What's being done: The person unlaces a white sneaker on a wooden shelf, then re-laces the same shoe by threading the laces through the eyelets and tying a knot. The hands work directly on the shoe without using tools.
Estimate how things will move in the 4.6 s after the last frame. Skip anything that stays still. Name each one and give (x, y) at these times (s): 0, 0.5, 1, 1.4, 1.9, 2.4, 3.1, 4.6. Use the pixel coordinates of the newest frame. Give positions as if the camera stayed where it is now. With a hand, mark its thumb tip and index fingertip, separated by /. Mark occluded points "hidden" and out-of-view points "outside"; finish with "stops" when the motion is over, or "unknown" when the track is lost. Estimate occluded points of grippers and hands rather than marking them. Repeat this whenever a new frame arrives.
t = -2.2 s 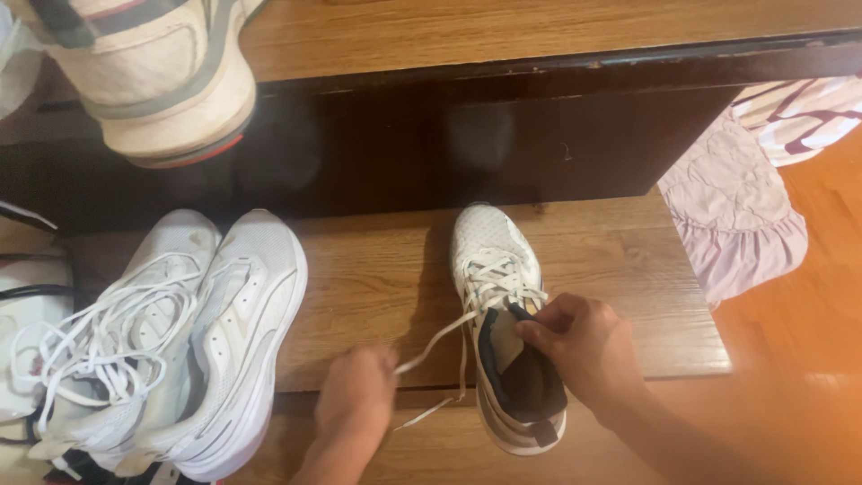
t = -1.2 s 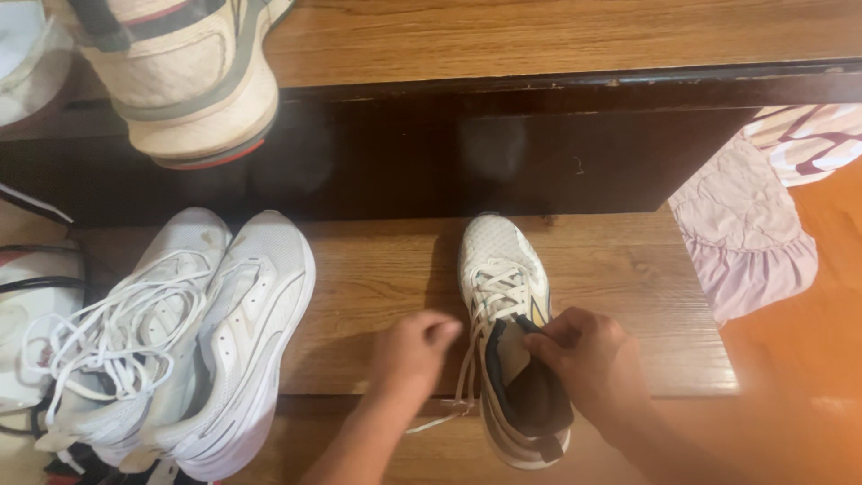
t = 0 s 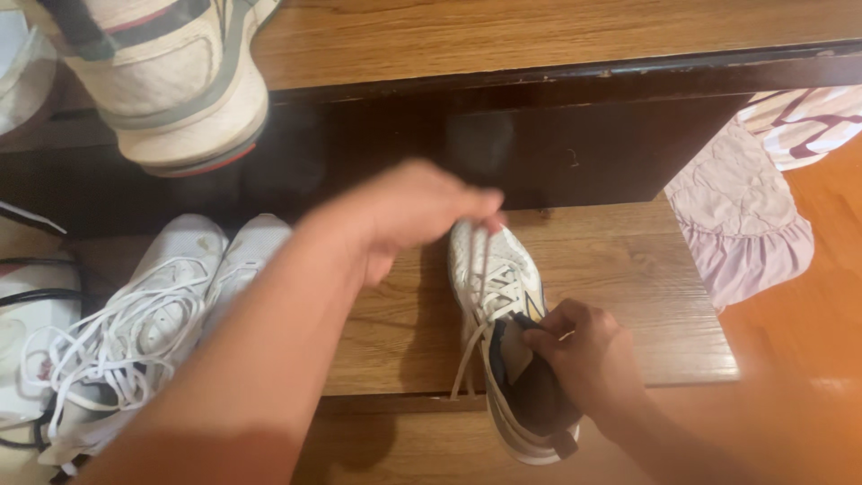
cream sneaker's shoelace: (480, 276) (485, 302) (482, 280) (496, 294) (499, 298) (512, 287) stops
left hand: (501, 205)/(500, 227) (524, 261)/(537, 256) (421, 272)/(427, 269) (518, 275)/(519, 261) (526, 279)/(522, 264) (521, 294)/(518, 294) (511, 308)/(511, 308) (489, 299)/(498, 306)
right hand: (533, 337)/(548, 335) (509, 287)/(507, 294) (594, 227)/(583, 241) (539, 258)/(539, 258) (563, 275)/(552, 255) (548, 341)/(544, 324) (527, 313)/(539, 327) (535, 316)/(532, 327)

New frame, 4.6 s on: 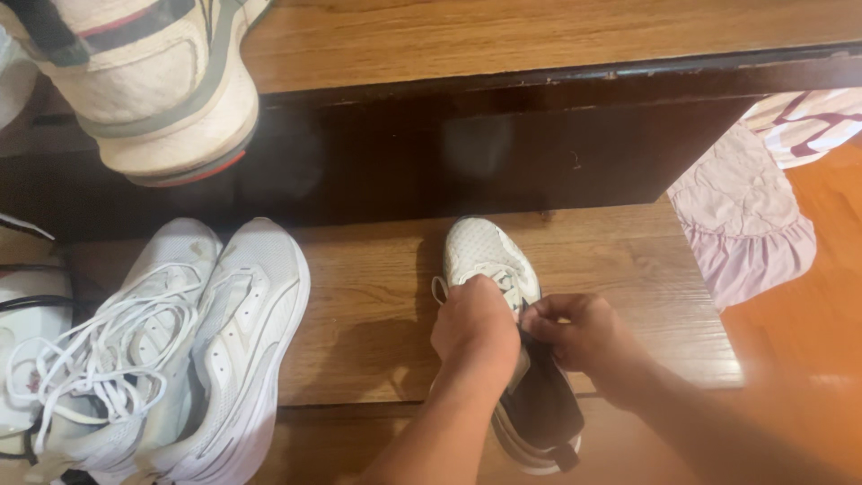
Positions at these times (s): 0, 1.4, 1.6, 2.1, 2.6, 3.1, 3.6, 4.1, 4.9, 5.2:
cream sneaker's shoelace: (505, 290) (490, 300) (487, 299) (487, 298) (488, 305) (508, 319) (503, 312) (499, 287) (508, 286) (517, 288)
left hand: (483, 302)/(492, 308) (453, 312)/(436, 302) (470, 321)/(439, 303) (475, 326)/(462, 306) (475, 336)/(460, 306) (462, 333)/(458, 332) (452, 322)/(449, 327) (530, 236)/(531, 237) (528, 248)/(526, 263) (515, 236)/(523, 255)
right hand: (531, 318)/(528, 330) (539, 322)/(534, 312) (573, 319)/(582, 321) (555, 328)/(559, 325) (546, 339)/(548, 330) (583, 331)/(581, 321) (562, 321)/(567, 321) (529, 243)/(515, 222) (532, 284)/(536, 249) (536, 258)/(537, 254)

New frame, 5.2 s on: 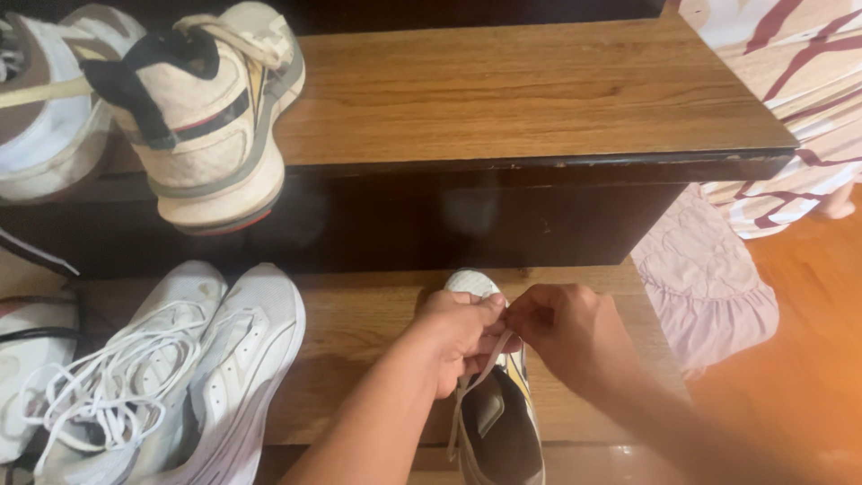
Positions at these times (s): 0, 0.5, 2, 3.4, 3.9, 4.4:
cream sneaker's shoelace: (498, 344) (508, 339) (517, 341) (484, 346) (487, 362) (493, 343)
left hand: (498, 297)/(505, 314) (510, 313)/(504, 312) (488, 316)/(494, 331) (447, 381)/(441, 351) (437, 375)/(441, 377) (489, 341)/(496, 337)
right hand: (514, 319)/(516, 314) (552, 281)/(536, 268) (576, 330)/(538, 285) (538, 378)/(531, 351) (539, 367)/(540, 367) (503, 353)/(487, 340)

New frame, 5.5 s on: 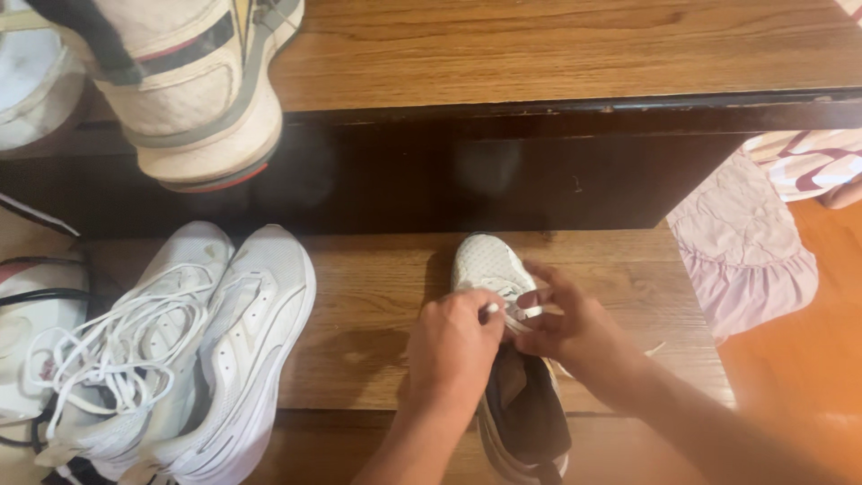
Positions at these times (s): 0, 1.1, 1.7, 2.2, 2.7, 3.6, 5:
cream sneaker's shoelace: (512, 310) (507, 335) (506, 333) (512, 333) (502, 331) (497, 324) (505, 314)
left hand: (499, 313)/(500, 307) (444, 326)/(454, 340) (423, 345)/(426, 339) (472, 349)/(467, 332) (477, 344)/(466, 338) (481, 272)/(479, 296) (489, 316)/(490, 314)
right hand: (522, 333)/(526, 273) (583, 334)/(592, 344) (595, 334)/(593, 335) (577, 301)/(563, 297) (548, 330)/(558, 325) (564, 261)/(541, 289) (521, 324)/(522, 247)

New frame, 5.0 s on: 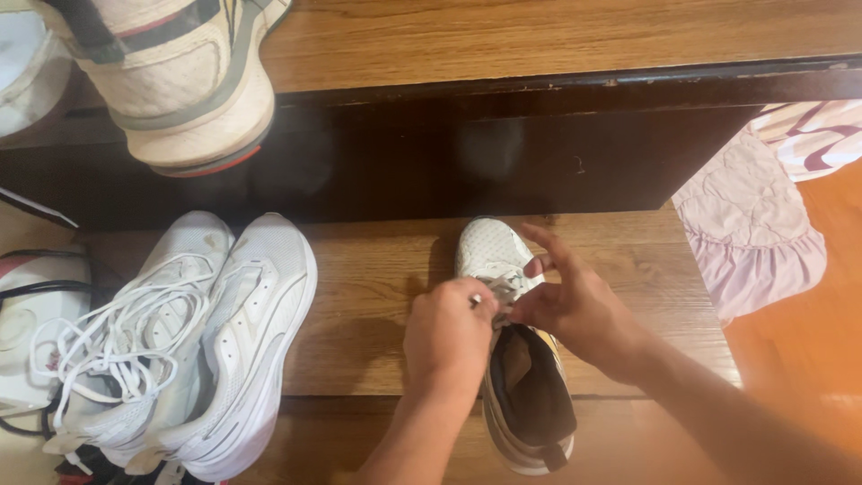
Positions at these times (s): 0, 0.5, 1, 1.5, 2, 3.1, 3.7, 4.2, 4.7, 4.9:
cream sneaker with black lining: (519, 345) (519, 345) (519, 345) (509, 342) (489, 313) outside (320, 3) (294, 8) outside (283, 12)
cream sneaker with black lining: (175, 74) (175, 74) (175, 74) (175, 74) (175, 74) (175, 74) (195, 41) (167, 22) (143, 33) (143, 33)
white and brown Nike sneaker: (32, 67) (32, 67) (32, 67) (32, 67) (32, 67) (32, 67) (32, 67) (32, 67) (29, 42) outside
cream sneaker's shoelace: (504, 296) (507, 303) (503, 323) outside stops
left hand: (490, 303)/(491, 301) (502, 301)/(503, 313) (441, 311)/(442, 334) (477, 338)/(477, 365) (516, 334)/(476, 338) outside (221, 9)/outside outside (14, 86)/outside outside
right hand: (522, 310)/(524, 233) (518, 324)/(526, 309) (583, 327)/(586, 324) (540, 435)/(529, 380) (556, 384)/(555, 378) outside outside outside outside outside

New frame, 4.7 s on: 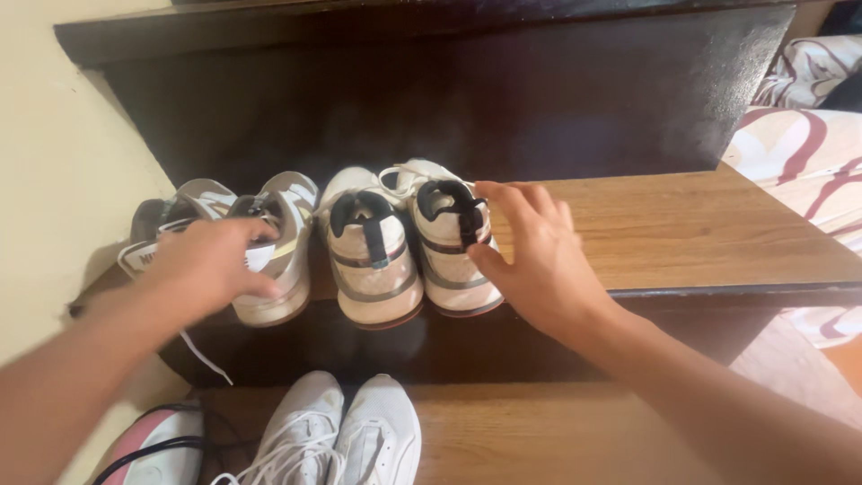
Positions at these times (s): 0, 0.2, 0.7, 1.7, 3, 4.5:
white and brown Nike sneaker: (273, 249) (254, 231) (426, 184) outside (599, 483) (599, 483)
loose white shoelace: hidden hidden hidden outside outside (635, 473)
left hand: (273, 285)/(260, 237) (235, 230)/(224, 197) (431, 211)/(403, 156) outside (631, 483)/(617, 447) (577, 434)/(575, 437)
right hand: (477, 255)/(482, 188) (516, 250)/(522, 185) (723, 312)/(712, 274) outside (632, 468)/(625, 454) (785, 375)/(763, 386)

